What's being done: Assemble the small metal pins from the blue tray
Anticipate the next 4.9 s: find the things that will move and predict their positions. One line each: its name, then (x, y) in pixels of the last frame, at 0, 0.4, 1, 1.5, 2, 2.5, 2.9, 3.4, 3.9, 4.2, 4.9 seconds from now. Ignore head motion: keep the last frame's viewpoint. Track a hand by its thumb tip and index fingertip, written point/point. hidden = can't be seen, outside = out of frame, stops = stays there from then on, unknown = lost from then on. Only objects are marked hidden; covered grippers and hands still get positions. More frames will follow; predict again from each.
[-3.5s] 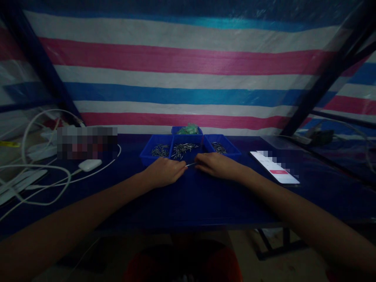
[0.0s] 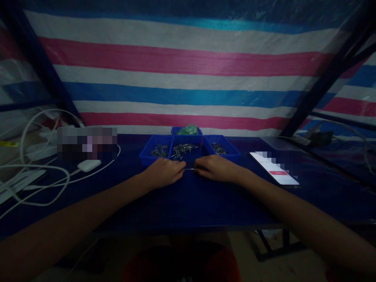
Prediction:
small metal pin: hidden hidden hidden hidden hidden hidden hidden hidden (190, 163) (192, 167) (193, 170)
left hand: (183, 171)/(180, 170) (182, 171)/(181, 170) (184, 169)/(181, 169) (184, 168)/(181, 168) (184, 168)/(184, 167) (185, 173)/(186, 168) (189, 173)/(185, 162) (189, 172)/(186, 160) (189, 176)/(189, 169) (189, 180)/(191, 174) (171, 157)/(171, 153)
right hand: (198, 172)/(197, 172) (198, 172)/(197, 171) (196, 169)/(196, 168) (195, 173)/(195, 170) (197, 169)/(196, 169) (218, 142)/(218, 142) (204, 155)/(202, 154) (195, 171)/(193, 170) (196, 170)/(190, 165) (196, 169)/(194, 169) (199, 171)/(199, 171)

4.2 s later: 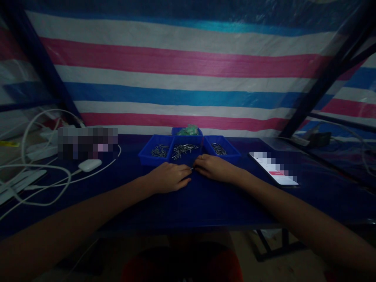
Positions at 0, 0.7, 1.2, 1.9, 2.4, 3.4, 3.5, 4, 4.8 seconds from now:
left hand: (190, 180)/(192, 174) (172, 158)/(171, 154) (182, 165)/(182, 159) (188, 174)/(182, 174) stops

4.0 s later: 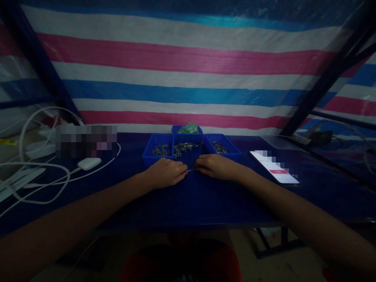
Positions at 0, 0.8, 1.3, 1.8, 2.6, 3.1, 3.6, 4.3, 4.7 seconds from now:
right hand: (199, 170)/(199, 171) (199, 170)/(199, 171) (199, 168)/(199, 168) (197, 168)/(196, 168) (199, 169)/(198, 169) (199, 170)/(198, 170) (200, 169)/(198, 169) (197, 166)/(193, 166) (200, 164)/(196, 165)

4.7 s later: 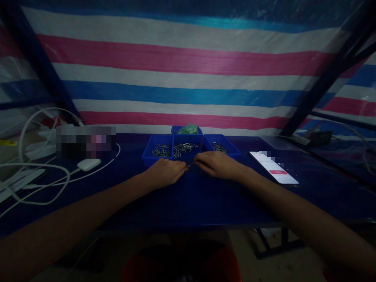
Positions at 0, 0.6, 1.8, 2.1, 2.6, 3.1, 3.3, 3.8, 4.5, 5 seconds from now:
small metal pin: (190, 164) (191, 168) (193, 172) (192, 167) (190, 165) hidden hidden hidden hidden hidden
left hand: (186, 170)/(182, 171) (188, 171)/(185, 170) (187, 175)/(189, 173) (186, 171)/(186, 169) (186, 169)/(182, 170) (185, 171)/(180, 172) (185, 172)/(180, 172) (187, 182)/(181, 180) stops
right hand: (199, 165)/(196, 166) (198, 171)/(198, 172) (198, 174)/(198, 173) (198, 171)/(198, 171) (197, 166)/(193, 165) (208, 150)/(206, 149) (217, 141)/(217, 140) (193, 168)/(188, 162) (184, 173)/(178, 160) (185, 173)/(178, 162)

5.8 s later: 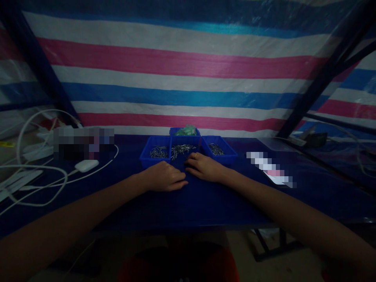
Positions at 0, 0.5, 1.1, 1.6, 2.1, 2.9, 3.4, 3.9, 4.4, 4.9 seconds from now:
left hand: (185, 183)/(178, 181) (184, 176)/(179, 175) (181, 172)/(178, 173) (182, 172)/(178, 173) (181, 173)/(177, 174) (185, 174)/(182, 173) (185, 175)/(185, 173) (182, 177)/(184, 176) (183, 172)/(181, 170) (181, 170)/(179, 169)
right hand: (187, 170)/(184, 165) (195, 166)/(187, 165) (192, 169)/(188, 167) (193, 171)/(193, 172) (195, 173)/(195, 174) (193, 174)/(193, 175) (191, 176)/(193, 176) (192, 177)/(193, 175) (192, 170)/(194, 173) (193, 167)/(196, 170)

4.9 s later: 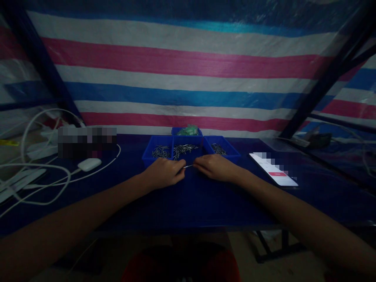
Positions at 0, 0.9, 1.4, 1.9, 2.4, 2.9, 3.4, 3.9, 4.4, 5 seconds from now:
small metal pin: (189, 166) (191, 166) (189, 167) (191, 166) (192, 169) (191, 175) (191, 171) (190, 166) stops
left hand: (184, 170)/(181, 169) (185, 171)/(186, 169) (184, 171)/(181, 171) (186, 170)/(184, 169) (188, 171)/(187, 168) (187, 178)/(188, 176) (187, 174)/(185, 172) (185, 170)/(182, 171) stops
right hand: (196, 168)/(199, 170) (196, 170)/(197, 171) (195, 167)/(196, 169) (196, 169)/(198, 171) (195, 171)/(196, 173) (194, 174)/(195, 175) (196, 176)/(194, 175) (197, 167)/(198, 169) (196, 171)/(196, 172) (197, 167)/(196, 168)

